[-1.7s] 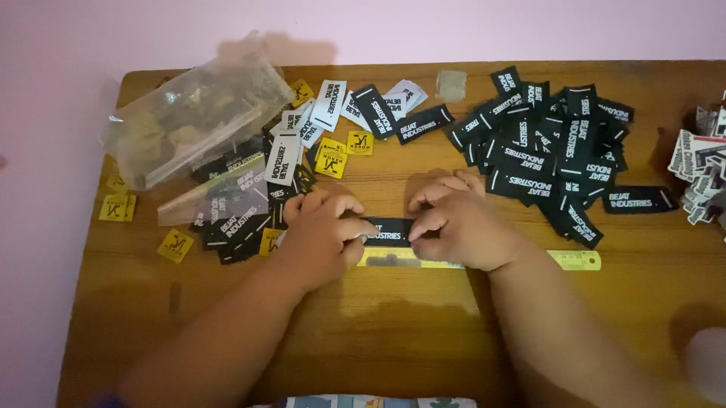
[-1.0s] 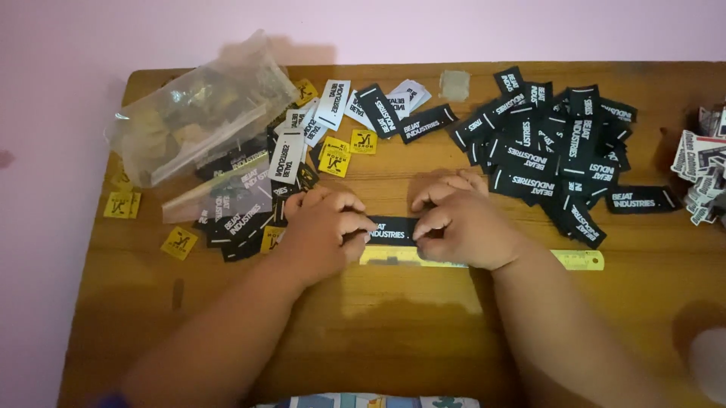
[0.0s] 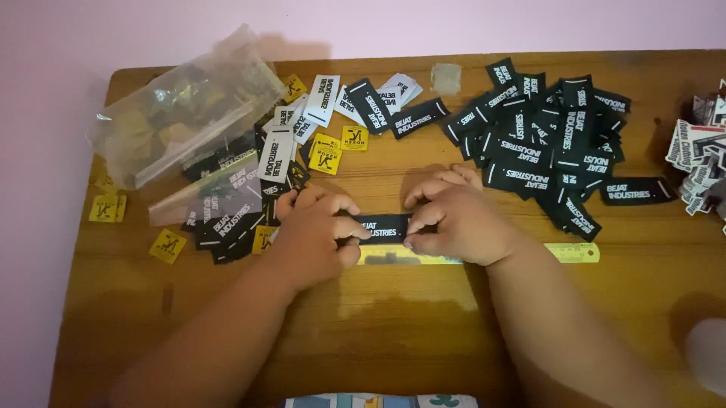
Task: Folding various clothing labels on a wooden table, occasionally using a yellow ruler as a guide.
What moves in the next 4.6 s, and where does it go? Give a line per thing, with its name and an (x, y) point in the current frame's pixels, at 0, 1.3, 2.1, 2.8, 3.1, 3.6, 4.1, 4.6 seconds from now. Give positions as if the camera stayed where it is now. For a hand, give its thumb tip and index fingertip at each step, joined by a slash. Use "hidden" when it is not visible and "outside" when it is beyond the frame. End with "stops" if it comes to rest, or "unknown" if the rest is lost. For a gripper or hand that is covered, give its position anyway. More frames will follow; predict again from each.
black woven clothing label: (380, 229) (383, 234) (483, 114) hidden hidden hidden hidden hidden
black woven clothing label with white back: (276, 155) (276, 155) (276, 155) (276, 155) (276, 155) (282, 148) (294, 163) (331, 178)
left hand: (353, 245)/(361, 241) (364, 237)/(365, 237) (367, 239)/(363, 254) (374, 256)/(377, 236) (361, 236)/(353, 204) (311, 192)/(289, 164) (299, 184)/(279, 167) (307, 193)/(308, 177)
right hand: (406, 246)/(409, 233) (385, 236)/(375, 223) (491, 161)/(499, 130) (468, 159)/(528, 131) (459, 163)/(471, 140) (384, 245)/(381, 226) (386, 249)/(384, 232) (384, 229)/(387, 218)

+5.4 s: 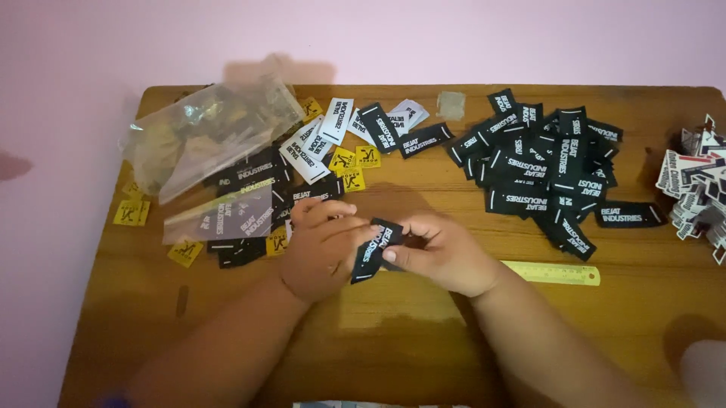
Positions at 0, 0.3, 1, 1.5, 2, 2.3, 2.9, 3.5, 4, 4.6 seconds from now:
black woven clothing label with white back: (375, 249) (399, 233) (389, 239) (392, 241) (395, 242) (396, 241) (396, 242) stops
left hand: (358, 241)/(367, 213) (364, 248)/(374, 219) (367, 240)/(370, 239) (369, 248)/(372, 241) (371, 250)/(372, 245) (373, 253)/(371, 245) (378, 257)/(372, 246) (373, 263)/(375, 242) (367, 253)/(369, 244) (372, 258)/(362, 249)
right hand: (384, 256)/(390, 254) (413, 239)/(409, 231) (409, 244)/(407, 234) (419, 247)/(417, 242) (422, 252)/(417, 239) (416, 253)/(418, 241) (418, 255)/(415, 238) (417, 256)/(416, 236) (417, 258)/(410, 231) (420, 251)/(411, 230)

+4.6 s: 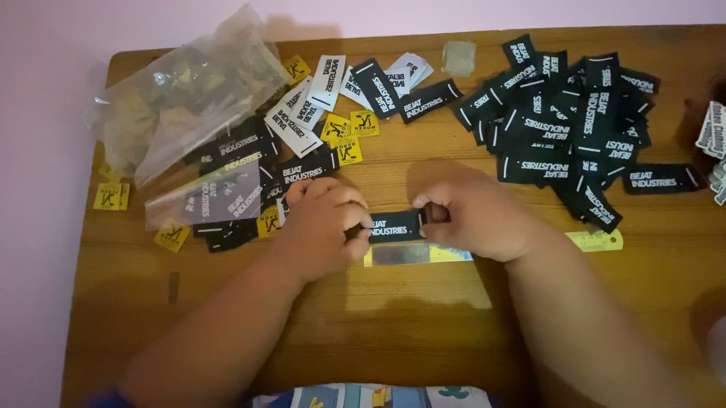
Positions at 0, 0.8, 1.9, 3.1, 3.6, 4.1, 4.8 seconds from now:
left hand: (372, 238)/(361, 228) (374, 241)/(370, 227) (372, 239)/(366, 232) (375, 242)/(369, 220) (371, 231)/(372, 206) (376, 214)/(364, 215) (380, 241)/(375, 235)
right hand: (425, 229)/(415, 206) (435, 237)/(414, 210) (430, 240)/(423, 230) (417, 234)/(422, 229) (401, 224)/(402, 199) (399, 221)/(409, 217) (386, 230)/(392, 231)

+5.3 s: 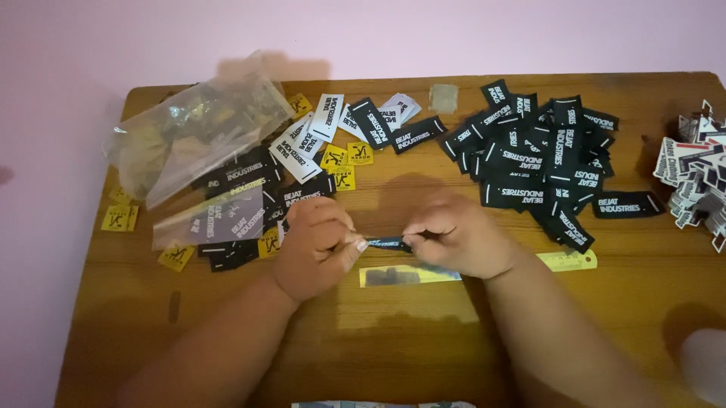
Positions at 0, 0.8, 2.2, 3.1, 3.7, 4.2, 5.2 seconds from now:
black woven clothing label with white back: (380, 243) (375, 234) (383, 232) (371, 232) (376, 237) (363, 218) (376, 237)
left hand: (363, 242)/(356, 247) (358, 239)/(353, 240) (373, 253)/(373, 248) (362, 239)/(359, 236) (365, 243)/(366, 241) (341, 217)/(342, 225) (370, 250)/(373, 240)
right hand: (405, 241)/(404, 245) (411, 238)/(411, 229) (374, 259)/(381, 250) (387, 239)/(384, 234) (396, 240)/(391, 245) (418, 217)/(418, 220) (379, 242)/(395, 250)

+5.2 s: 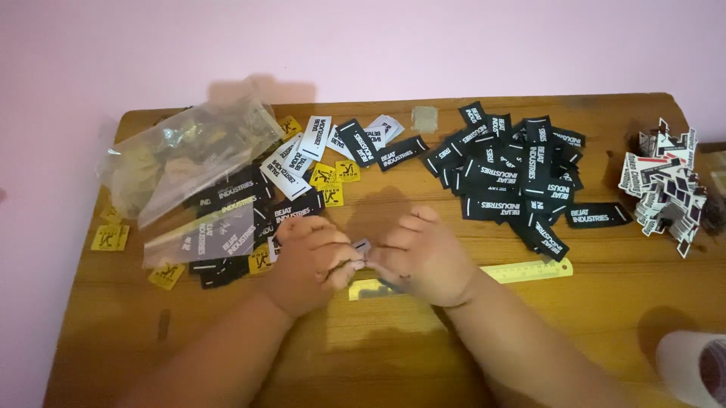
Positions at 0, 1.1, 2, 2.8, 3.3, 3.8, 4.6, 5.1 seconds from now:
black woven clothing label with white back: (362, 249) (357, 249) (359, 265) (354, 239) (366, 272) (361, 263) (361, 246) (360, 250)
left hand: (357, 262)/(360, 253) (351, 257)/(347, 244) (356, 268)/(351, 264) (333, 244)/(333, 244) (350, 257)/(347, 262) (353, 258)/(350, 262) (357, 260)/(351, 246) (361, 274)/(351, 266)
right hand: (364, 254)/(380, 262) (376, 251)/(371, 245) (370, 265)/(372, 265) (403, 233)/(400, 232) (378, 253)/(374, 251) (371, 267)/(363, 260) (368, 253)/(365, 250) (360, 267)/(362, 264)

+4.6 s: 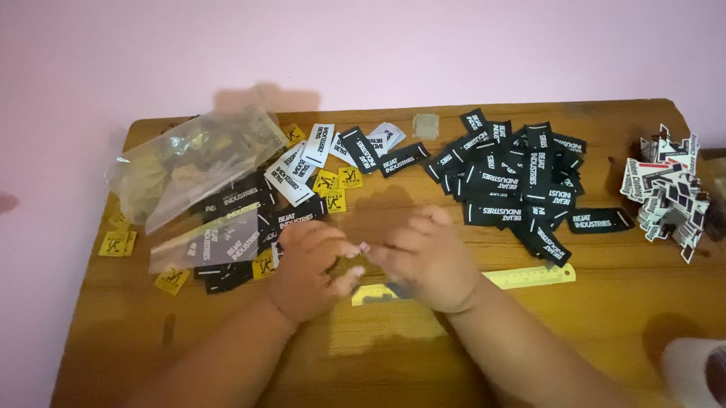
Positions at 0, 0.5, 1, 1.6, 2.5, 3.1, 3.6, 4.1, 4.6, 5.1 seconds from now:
black woven clothing label with white back: (364, 250) (363, 255) (365, 252) (367, 249) (368, 254) (370, 251) (366, 264) (363, 261) (358, 274) (361, 270)
left hand: (360, 265)/(354, 251) (364, 279)/(354, 271) (364, 275)/(362, 260) (364, 271)/(362, 266) (364, 276)/(361, 252) (348, 251)/(350, 252) (358, 266)/(362, 258) (366, 273)/(364, 255) (356, 263)/(354, 265) (368, 275)/(362, 257)
right hand: (371, 258)/(368, 255) (363, 271)/(365, 268) (365, 269)/(372, 265) (366, 264)/(374, 264) (375, 258)/(377, 261) (394, 245)/(397, 247) (370, 268)/(374, 265) (372, 259)/(370, 256) (367, 269)/(374, 264) (369, 264)/(368, 264)

